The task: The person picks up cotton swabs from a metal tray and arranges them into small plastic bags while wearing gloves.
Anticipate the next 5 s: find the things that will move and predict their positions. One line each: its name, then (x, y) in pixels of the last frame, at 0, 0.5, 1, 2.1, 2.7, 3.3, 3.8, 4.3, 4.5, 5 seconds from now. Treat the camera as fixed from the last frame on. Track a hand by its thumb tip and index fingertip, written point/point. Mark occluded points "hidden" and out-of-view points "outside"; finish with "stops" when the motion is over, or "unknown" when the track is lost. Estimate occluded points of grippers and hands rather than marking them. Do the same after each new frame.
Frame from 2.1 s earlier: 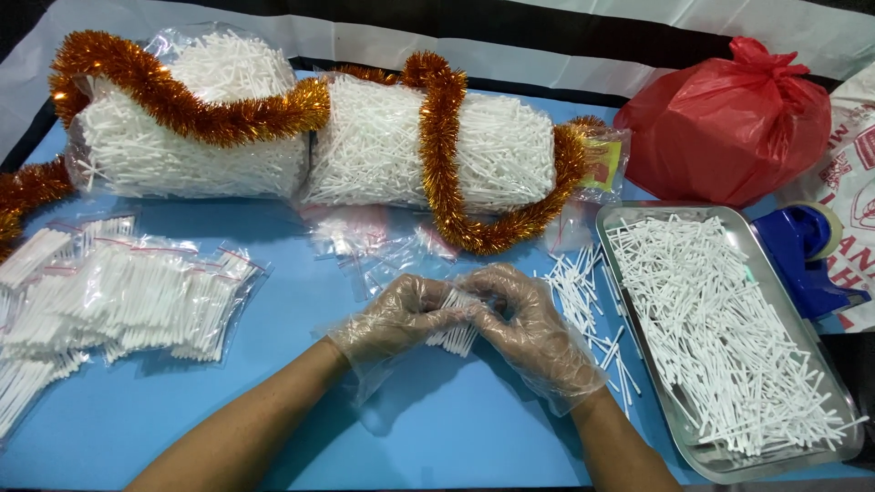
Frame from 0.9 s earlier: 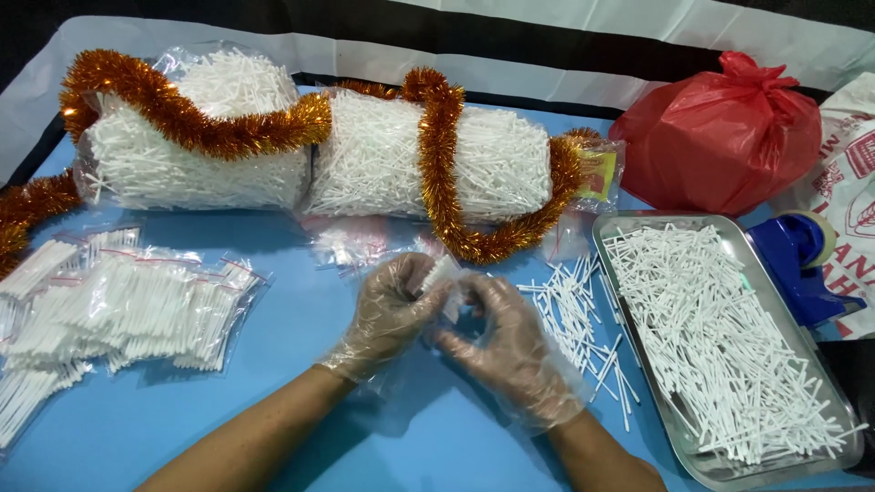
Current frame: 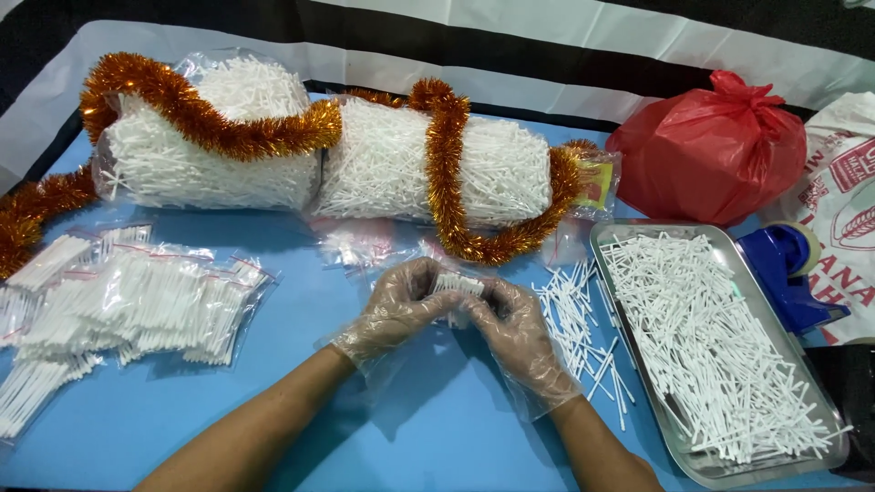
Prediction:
small clear bag of cotton swabs: (458, 291) (457, 301) (436, 309) (55, 298) hidden hidden hidden hidden hidden hidden
left hand: (472, 294)/(465, 280) (456, 290)/(458, 276) (421, 298)/(425, 282) (87, 273)/(65, 260) (433, 408)/(418, 370) (472, 411)/(466, 368) (537, 376)/(551, 340) (518, 321)/(531, 314) (515, 320)/(526, 314) (512, 320)/(524, 314)
right hand: (452, 295)/(454, 297) (458, 295)/(460, 304) (448, 312)/(448, 288) (284, 336)/(289, 326) (482, 464)/(479, 447) (506, 449)/(504, 430) (559, 414)/(553, 400) (573, 318)/(599, 308) (556, 328)/(583, 319) (556, 310)/(566, 309)

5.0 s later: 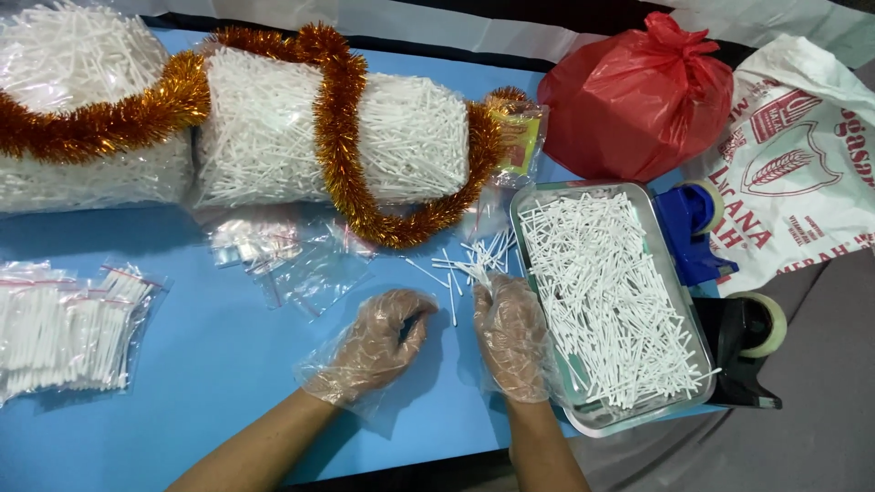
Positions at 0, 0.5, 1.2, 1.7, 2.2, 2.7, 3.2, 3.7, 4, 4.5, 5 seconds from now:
small bunch of cotton swabs: hidden hidden (455, 267) (430, 259) (447, 274) (436, 279) (434, 284) (452, 286) (453, 287) (430, 284) (435, 285)
left hand: (424, 313)/(436, 305) (431, 303)/(435, 277) (463, 272)/(480, 271) (436, 259)/(452, 272) (447, 278)/(454, 305) (441, 272)/(456, 291) (441, 261)/(460, 268) (457, 287)/(465, 304) (453, 295)/(461, 307) (442, 269)/(455, 273) (443, 269)/(456, 273)
right hand: (477, 283)/(488, 279) (474, 283)/(478, 279) (456, 294)/(459, 281) (468, 285)/(473, 272) (480, 269)/(476, 261) (489, 272)/(485, 272) (441, 306)/(444, 304) (474, 260)/(473, 239) (474, 266)/(464, 263) (455, 308)/(464, 301) (444, 329)/(451, 331)

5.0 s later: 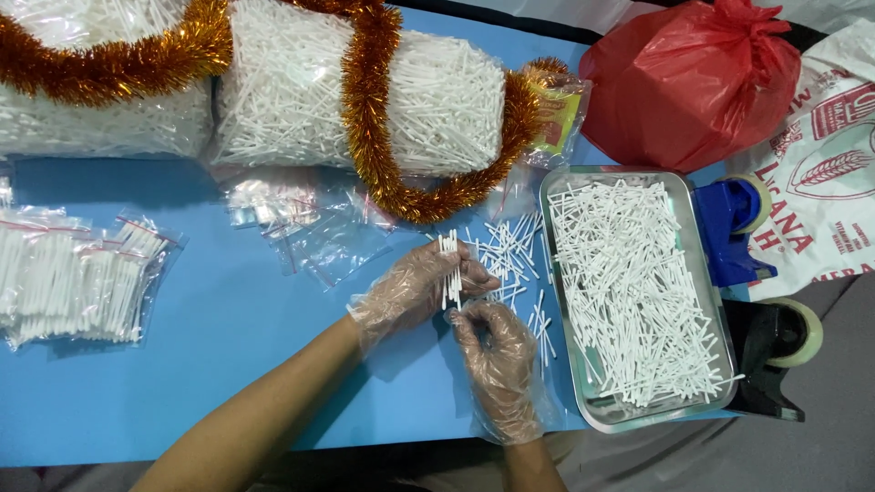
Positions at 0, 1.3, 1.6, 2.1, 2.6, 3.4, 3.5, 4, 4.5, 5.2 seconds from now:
small bunch of cotton swabs: (450, 269) (471, 276) (472, 279) (474, 283) (465, 275) (466, 277) (478, 292) (497, 325) (427, 326) (339, 284)
left hand: (460, 253)/(473, 257) (487, 294)/(486, 238) (477, 293)/(476, 230) (466, 311)/(477, 238) (467, 289)/(462, 224) (471, 290)/(455, 227) (475, 302)/(466, 237) (480, 345)/(494, 268) (431, 346)/(431, 370) (346, 301)/(360, 304)
right hand: (456, 316)/(463, 318) (504, 289)/(508, 277) (471, 293)/(477, 279) (472, 296)/(472, 283) (520, 283)/(519, 287) (482, 316)/(485, 309) (477, 311)/(479, 303) (466, 322)/(473, 343) (408, 329)/(420, 346) (321, 429)/(326, 412)

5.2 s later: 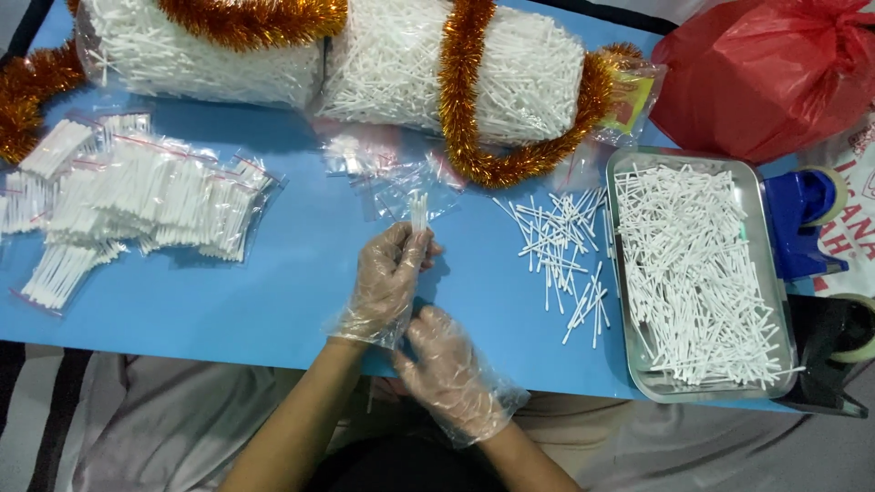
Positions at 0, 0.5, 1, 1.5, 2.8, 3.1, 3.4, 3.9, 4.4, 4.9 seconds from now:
small bunch of cotton swabs: (418, 219) (467, 237) (417, 247) (395, 247) (430, 264) (434, 264) (440, 262) (445, 266) (445, 274) (445, 274)
left hand: (424, 233)/(434, 240) (471, 245)/(465, 271) (423, 259)/(424, 280) (401, 260)/(407, 272) (426, 283)/(429, 292) (433, 285)/(430, 291) (437, 284)/(441, 287) (445, 275)/(423, 267) (431, 283)/(431, 259) (432, 284)/(434, 267)
right hand: (393, 342)/(398, 328) (450, 241)/(459, 245) (446, 260)/(449, 274) (438, 268)/(451, 267) (450, 263)/(452, 265) (429, 279)/(429, 279) (437, 273)/(440, 286) (474, 265)/(472, 277) (504, 267)/(509, 254) (531, 234)/(532, 239)

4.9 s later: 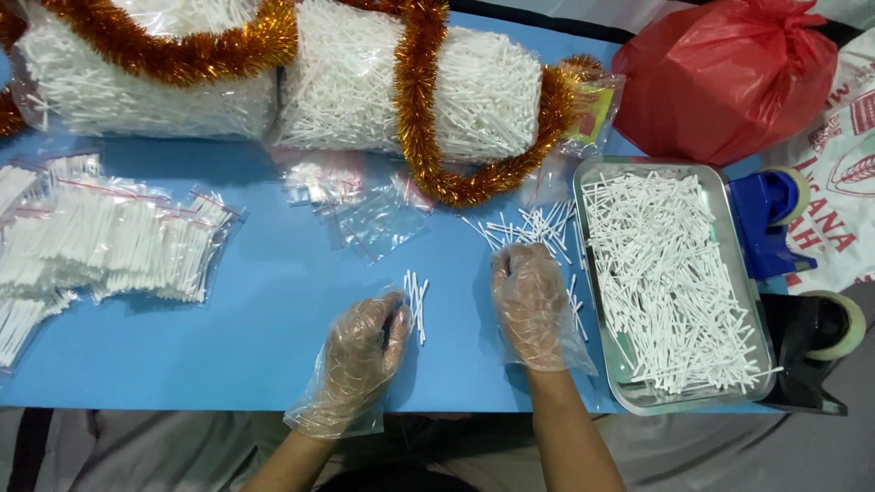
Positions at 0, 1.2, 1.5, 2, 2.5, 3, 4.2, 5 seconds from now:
white cotton swab: hidden hidden hidden hidden hidden (479, 290) (466, 320) (488, 297)
left hand: (401, 314)/(401, 296) (394, 319)/(395, 293) (394, 317)/(395, 295) (397, 315)/(400, 296) (392, 312)/(398, 294) (479, 296)/(483, 285) (458, 349)/(466, 337) (452, 316)/(456, 319)
right hand: (501, 253)/(502, 259) (405, 323)/(403, 316) (493, 246)/(495, 244) (533, 224)/(540, 229) (522, 221)/(517, 214) (480, 296)/(478, 296) (468, 317)/(469, 304) (488, 291)/(490, 281)

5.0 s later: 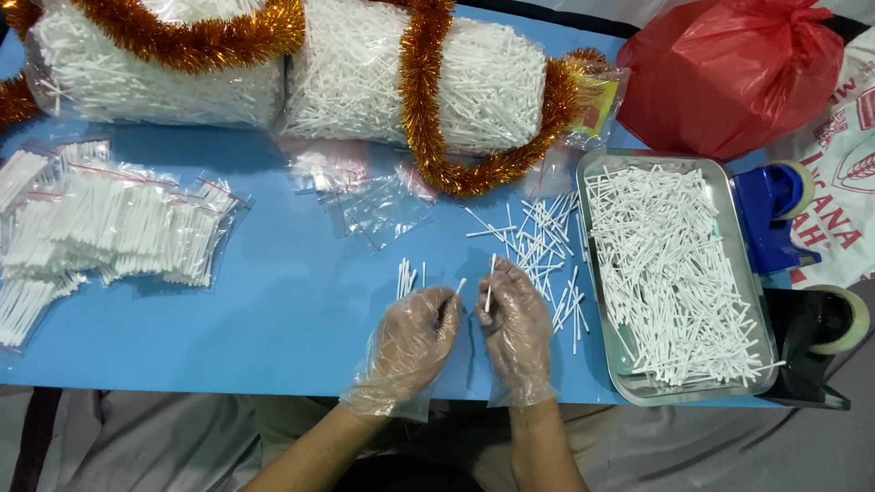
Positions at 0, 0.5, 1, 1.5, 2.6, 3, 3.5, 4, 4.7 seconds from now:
small bunch of cotton swabs: (406, 280) (406, 280) (406, 280) (400, 291) (403, 300) stops
white cotton swab: (489, 283) (462, 300) (442, 290) hidden hidden hidden hidden hidden hidden
white cotton swab: hidden hidden hidden hidden hidden hidden (450, 239) (470, 236) (445, 279)
left hand: (453, 301)/(458, 304) (438, 314)/(435, 296) (422, 338)/(392, 291) (401, 326)/(388, 306) (448, 204)/(453, 199) (433, 206)/(442, 194) (445, 240)/(441, 241) (454, 250)/(440, 279) (393, 181)/(382, 180)
right hand: (490, 276)/(492, 268) (455, 291)/(449, 297) (442, 307)/(449, 288) (414, 312)/(413, 290) (488, 222)/(492, 222) (481, 220)/(487, 223) (452, 242)/(453, 242) (463, 240)/(466, 247) (439, 270)/(440, 272)

